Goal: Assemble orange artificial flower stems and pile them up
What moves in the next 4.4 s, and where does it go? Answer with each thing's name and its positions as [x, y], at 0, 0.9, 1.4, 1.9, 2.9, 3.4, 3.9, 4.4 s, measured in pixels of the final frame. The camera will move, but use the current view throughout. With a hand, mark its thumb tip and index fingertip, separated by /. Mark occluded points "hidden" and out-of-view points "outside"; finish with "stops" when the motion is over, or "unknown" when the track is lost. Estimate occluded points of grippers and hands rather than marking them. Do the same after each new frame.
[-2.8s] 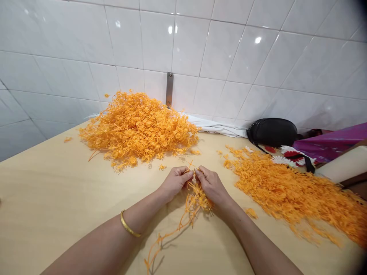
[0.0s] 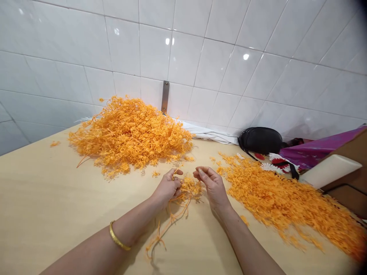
left hand: [182, 187]/[182, 174] [187, 187]/[187, 179] [191, 186]/[185, 182] [195, 186]/[188, 182] [187, 185]/[188, 171] [178, 179]/[182, 163] [186, 188]/[188, 172] [191, 196]/[191, 177]
right hand: [201, 170]/[198, 169] [196, 173]/[193, 173] [199, 172]/[201, 181] [207, 166]/[208, 177] [222, 163]/[223, 167] [213, 169]/[212, 168] [229, 164]/[224, 168] [190, 184]/[188, 186]

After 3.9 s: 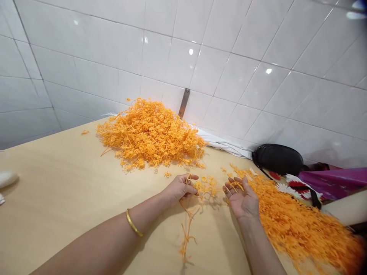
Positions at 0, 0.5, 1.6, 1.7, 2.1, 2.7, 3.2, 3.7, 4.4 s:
orange artificial flower stem: [194, 203] [192, 210] [194, 211] [194, 211] [195, 212] [187, 206] [191, 203] [189, 208] [195, 203]
left hand: [197, 193]/[199, 178] [201, 203]/[202, 183] [207, 199]/[202, 195] [207, 199]/[202, 198] [208, 199]/[201, 202] [190, 176]/[192, 176] [192, 179]/[189, 177] [196, 181]/[193, 181] [186, 178]/[187, 173]
right hand: [243, 177]/[237, 180] [201, 190]/[198, 191] [200, 195]/[198, 195] [202, 192]/[199, 195] [208, 185]/[206, 188] [234, 181]/[237, 183] [214, 178]/[209, 179] [196, 192]/[195, 184] [214, 193]/[210, 180]

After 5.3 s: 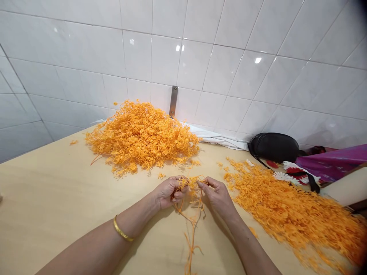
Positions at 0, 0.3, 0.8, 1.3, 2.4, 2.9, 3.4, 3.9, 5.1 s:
orange artificial flower stem: [193, 208] [196, 210] [196, 209] [199, 211] [193, 207] [186, 209] [186, 205] [190, 199] [192, 199]
left hand: [189, 187]/[187, 183] [193, 186]/[187, 185] [190, 181]/[185, 183] [196, 186]/[189, 188] [191, 180]/[185, 184] [185, 178]/[179, 180] [178, 171]/[174, 174] [188, 174]/[192, 180] [194, 183]/[194, 186]
right hand: [201, 182]/[204, 192] [206, 177]/[210, 186] [205, 179]/[207, 181] [195, 182]/[195, 183] [191, 189]/[190, 183] [231, 178]/[228, 176] [196, 192]/[189, 189] [199, 183]/[199, 181] [196, 178]/[194, 184]

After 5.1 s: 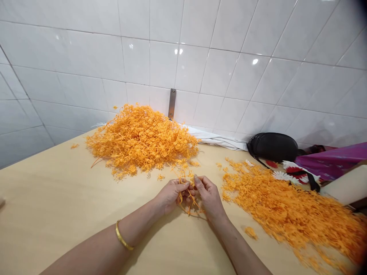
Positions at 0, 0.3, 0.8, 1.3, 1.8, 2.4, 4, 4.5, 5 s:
orange artificial flower stem: [190, 200] [191, 202] [190, 207] [184, 215] [185, 220] [187, 217] [209, 184] hidden hidden
left hand: [193, 184]/[193, 187] [194, 186]/[194, 189] [193, 188]/[193, 193] [196, 188]/[195, 196] [195, 182]/[193, 195] [200, 185]/[198, 197] [186, 156]/[190, 159] unknown
right hand: [194, 179]/[192, 185] [194, 180]/[195, 188] [221, 175]/[223, 180] [199, 180]/[199, 182] [215, 171]/[216, 181] [205, 177]/[206, 188] [203, 185]/[201, 185] unknown

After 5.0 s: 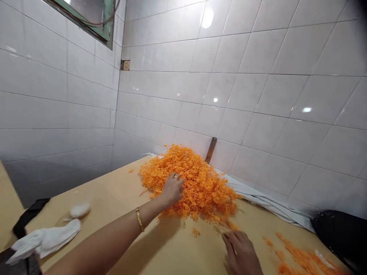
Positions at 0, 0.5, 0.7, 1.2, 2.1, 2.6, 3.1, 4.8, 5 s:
orange artificial flower stem: hidden hidden hidden hidden hidden hidden hidden [252, 208] [277, 250]
tangled heap of orange flower stems: [187, 183] [188, 183] [188, 183] [184, 183] [191, 187] [193, 189] hidden [194, 192] [194, 193]
left hand: [190, 189]/[191, 184] [176, 203]/[180, 198] [177, 201]/[181, 200] [192, 201]/[195, 194] [202, 188]/[197, 186] [164, 154]/[163, 153] unknown

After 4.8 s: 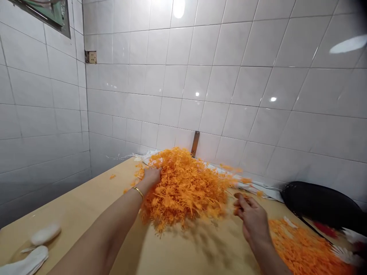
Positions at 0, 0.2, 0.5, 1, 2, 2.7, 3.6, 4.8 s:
orange artificial flower stem: [231, 192] [251, 224] [265, 265] outside outside outside outside outside
tangled heap of orange flower stems: [181, 187] [181, 187] [176, 185] [173, 184] stops
left hand: [158, 177]/[163, 168] [159, 176]/[160, 169] [162, 166]/[160, 160] outside/[168, 268] [187, 273]/outside [228, 237]/[227, 232] [225, 239]/[225, 237] [228, 246]/[223, 248]
right hand: [237, 194]/[238, 198] [261, 207]/[259, 209] [272, 227]/[267, 228] outside outside outside [236, 243]/[231, 246] [294, 242]/[298, 248]

